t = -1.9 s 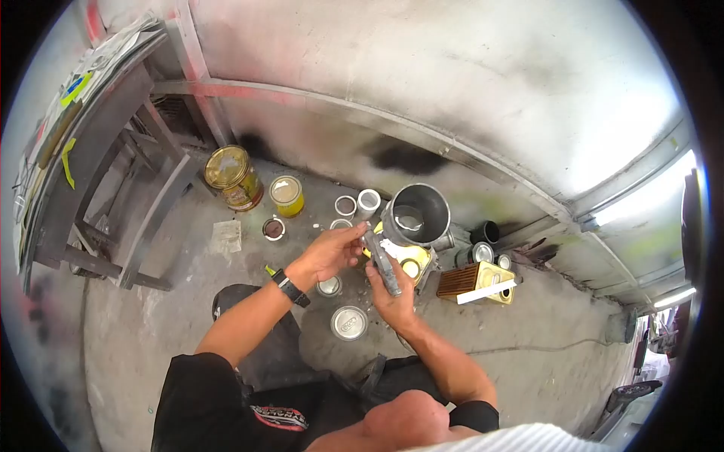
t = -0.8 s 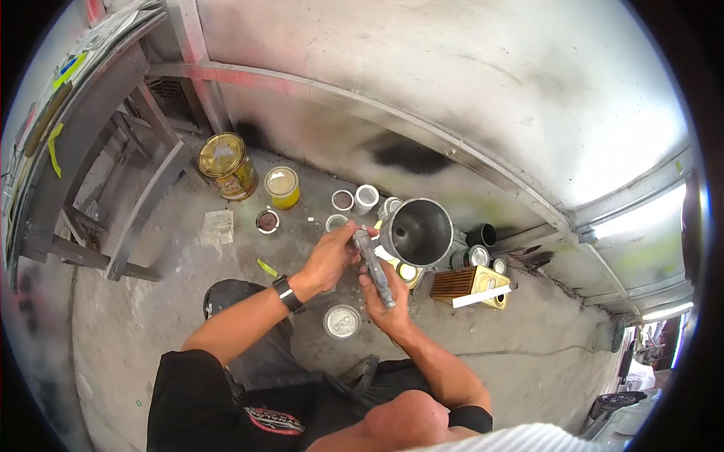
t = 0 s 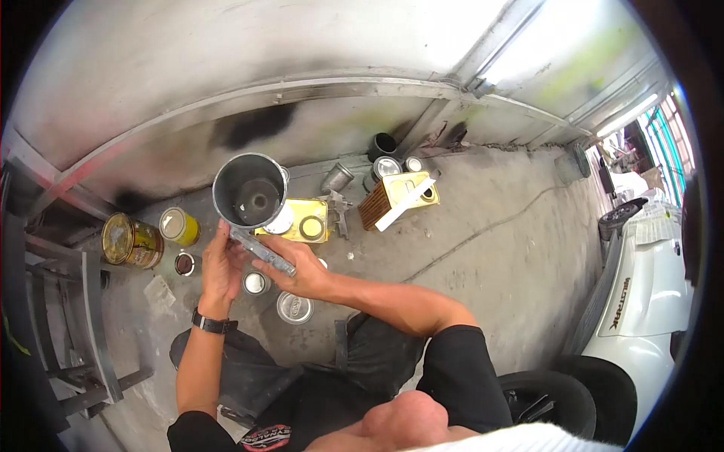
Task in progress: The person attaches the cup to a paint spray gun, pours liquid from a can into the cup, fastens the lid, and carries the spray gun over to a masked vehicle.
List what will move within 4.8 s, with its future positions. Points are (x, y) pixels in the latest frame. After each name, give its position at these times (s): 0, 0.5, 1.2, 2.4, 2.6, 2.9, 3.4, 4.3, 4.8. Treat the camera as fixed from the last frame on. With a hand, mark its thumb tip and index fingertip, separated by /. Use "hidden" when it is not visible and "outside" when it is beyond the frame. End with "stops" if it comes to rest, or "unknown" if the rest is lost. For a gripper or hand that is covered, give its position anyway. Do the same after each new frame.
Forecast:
grey spray gun with metal cup: (253, 224) (400, 211) (462, 240) (459, 218) (461, 216) (464, 212) (473, 202) (298, 196) (281, 204)
flat white mixing stick: (405, 203) (401, 200) (394, 194) (389, 196) stops
left hand: (220, 220)/(236, 225) (329, 226)/(332, 221) (362, 209)/(369, 212) (320, 291)/(315, 267) (306, 286)/(294, 253) (300, 284)/(289, 251) (300, 281)/(288, 250) (328, 289)/(327, 275) (316, 282)/(320, 277)
right hand: (256, 266)/(257, 240) (385, 247)/(387, 237) (453, 263)/(459, 257) (456, 244)/(465, 244) (459, 242)/(468, 242) (469, 237)/(473, 239) (480, 225)/(485, 222) (320, 190)/(287, 230) (316, 198)/(270, 244)

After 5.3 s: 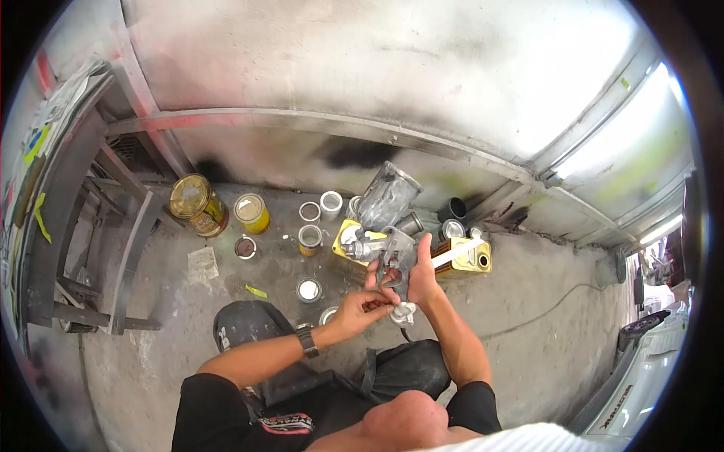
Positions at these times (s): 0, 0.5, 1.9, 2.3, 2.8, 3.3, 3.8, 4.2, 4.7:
grey spray gun with metal cup: (388, 234) (378, 233) (352, 234) (350, 245) (359, 244) (380, 230) (366, 233) (364, 231) (382, 224)
left hand: (390, 310)/(393, 304) (389, 303)/(386, 300) (375, 311)/(374, 310) (367, 306)/(370, 301) (369, 306)/(371, 301) (379, 308)/(380, 308) (371, 307)/(375, 305) (371, 306)/(376, 301) (379, 309)/(379, 297)
right hand: (436, 230)/(371, 264) (400, 240)/(366, 256) (360, 275)/(360, 257) (351, 279)/(355, 262) (349, 277)/(348, 273) (376, 239)/(360, 258) (368, 245)/(357, 264) (366, 247)/(358, 267) (380, 237)/(365, 254)

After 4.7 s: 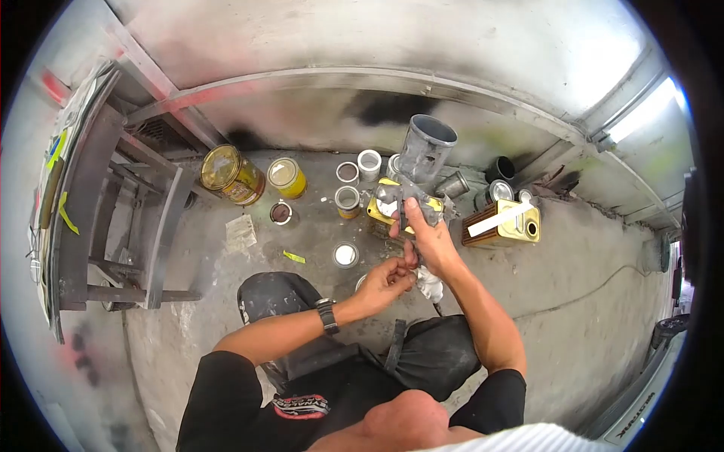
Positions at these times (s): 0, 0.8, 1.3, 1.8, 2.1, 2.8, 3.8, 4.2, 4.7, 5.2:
grey spray gun with metal cup: (416, 184) (413, 187) (412, 189) (413, 188) (378, 208) (412, 183) (409, 184) (395, 194) (414, 184) (402, 189)
left hand: (413, 279)/(415, 266) (412, 282)/(414, 266) (408, 276)/(411, 277) (383, 240)/(380, 230) (387, 236)/(391, 223) (398, 287)/(400, 271) (403, 289)/(408, 276) (386, 235)/(389, 214) (406, 272)/(411, 266) (408, 277)/(411, 277)
right hand: (411, 199)/(397, 218) (405, 205)/(396, 222) (407, 205)/(390, 222) (400, 219)/(397, 227) (377, 244)/(374, 238) (415, 193)/(397, 214) (400, 206)/(393, 219) (386, 228)/(383, 226) (397, 211)/(392, 220) (389, 215)/(384, 225)

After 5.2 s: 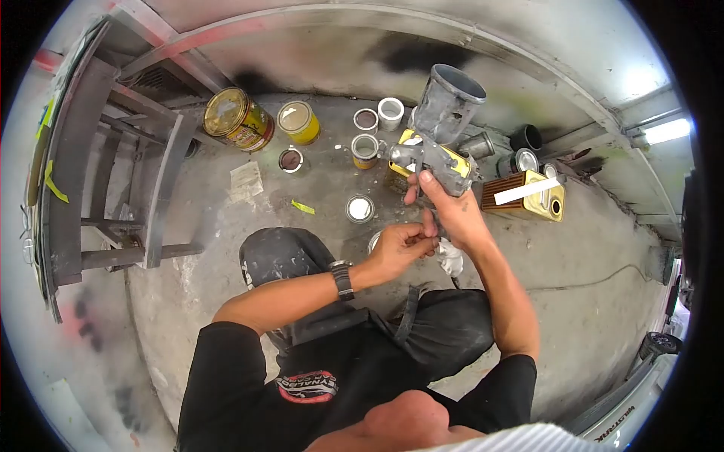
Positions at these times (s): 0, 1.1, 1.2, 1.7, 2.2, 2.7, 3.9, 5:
grey spray gun with metal cup: (436, 145) (428, 149) (434, 149) (436, 152) (418, 174) (441, 217) (447, 265) (423, 258)
blue and yellow labelled can: (387, 248) (387, 248) (387, 248) (387, 248) (387, 248) (387, 248) (387, 248) (376, 234)
round silver can lid: (377, 243) (377, 243) (377, 243) (377, 243) (377, 243) (391, 248) (453, 184) (452, 185)
left hand: (432, 242)/(434, 242) (435, 247)/(433, 246) (436, 248)/(434, 243) (399, 282)/(405, 261) (363, 272)/(364, 240) (391, 271)/(399, 231) (458, 212)/(457, 159) (390, 274)/(341, 186)
right hand: (422, 173)/(413, 183) (423, 171)/(412, 188) (425, 170)/(415, 186) (420, 186)/(418, 195) (416, 220)/(421, 209) (442, 260)/(444, 235) (432, 289)/(441, 275) (420, 284)/(425, 263)

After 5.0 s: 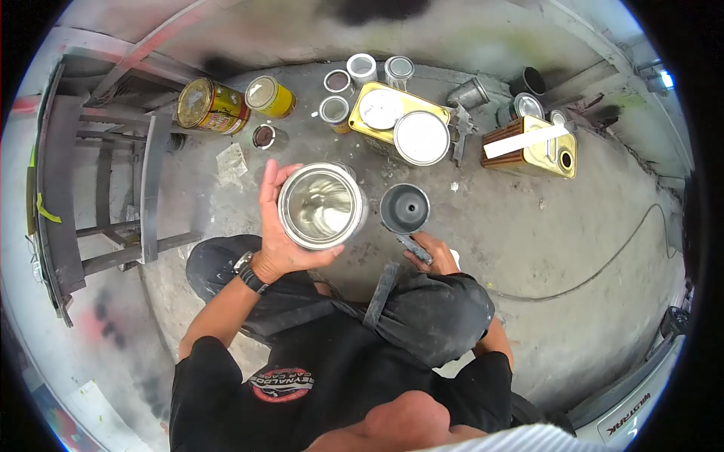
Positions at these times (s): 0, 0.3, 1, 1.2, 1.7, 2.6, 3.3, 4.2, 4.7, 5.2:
grey spray gun with metal cup: (407, 226) (380, 215) (369, 217) (371, 217) (372, 218) (385, 219) (369, 215) (365, 217) (367, 216) (406, 218)
blue and yellow labelled can: (321, 207) (316, 203) (283, 199) (286, 198) (289, 197) (290, 177) (298, 193) (294, 201) (303, 197) (282, 156)
left hand: (340, 251)/(269, 159) (317, 237)/(305, 151) (322, 239)/(363, 171) (325, 237)/(372, 173) (329, 241)/(377, 179) (295, 207)/(273, 131) (322, 237)/(368, 155) (321, 236)/(369, 156) (324, 236)/(360, 150) (283, 177)/(268, 118)
right hand: (406, 256)/(410, 232) (383, 245)/(384, 220) (372, 246)/(376, 225) (374, 248)/(376, 223) (375, 248)/(376, 223) (381, 248)/(387, 230) (375, 244)/(378, 218) (373, 246)/(375, 223) (372, 246)/(375, 223) (396, 248)/(404, 230)

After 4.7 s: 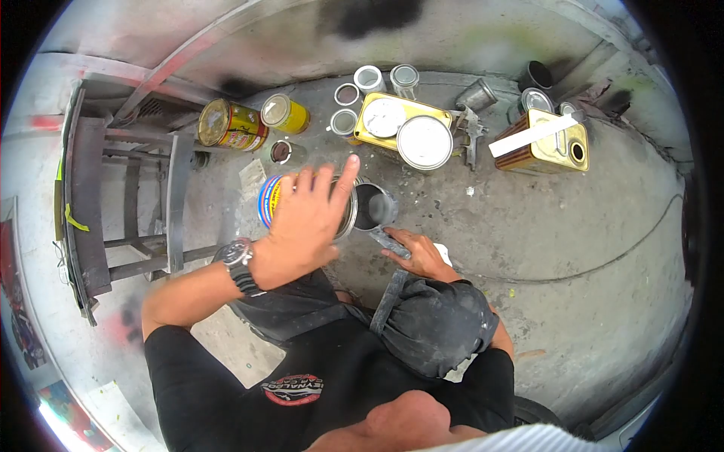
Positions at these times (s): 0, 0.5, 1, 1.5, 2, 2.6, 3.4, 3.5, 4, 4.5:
grey spray gun with metal cup: (379, 224) (418, 224) (430, 227) (430, 231) (431, 226) (427, 227) (423, 228) stops
blue and yellow labelled can: (305, 205) (293, 169) (312, 163) stops
round silver can lid: (425, 142) (425, 142) (425, 142) (429, 144) (286, 148) (314, 163) stops
left hand: (329, 242)/(354, 158) (296, 189)/(278, 133) (330, 169)/(315, 122) (415, 172)/(437, 136) (295, 175)/(283, 138) (320, 179)/(306, 155) (320, 177)/(309, 156) (319, 177)/(308, 155) (327, 184)/(310, 154) (344, 204)/(351, 173)
right hand: (385, 253)/(387, 230) (409, 255)/(417, 237) (419, 258)/(427, 240) (418, 261)/(426, 243) (420, 257)/(428, 240) (419, 256)/(425, 238) (418, 260)/(424, 241) stops

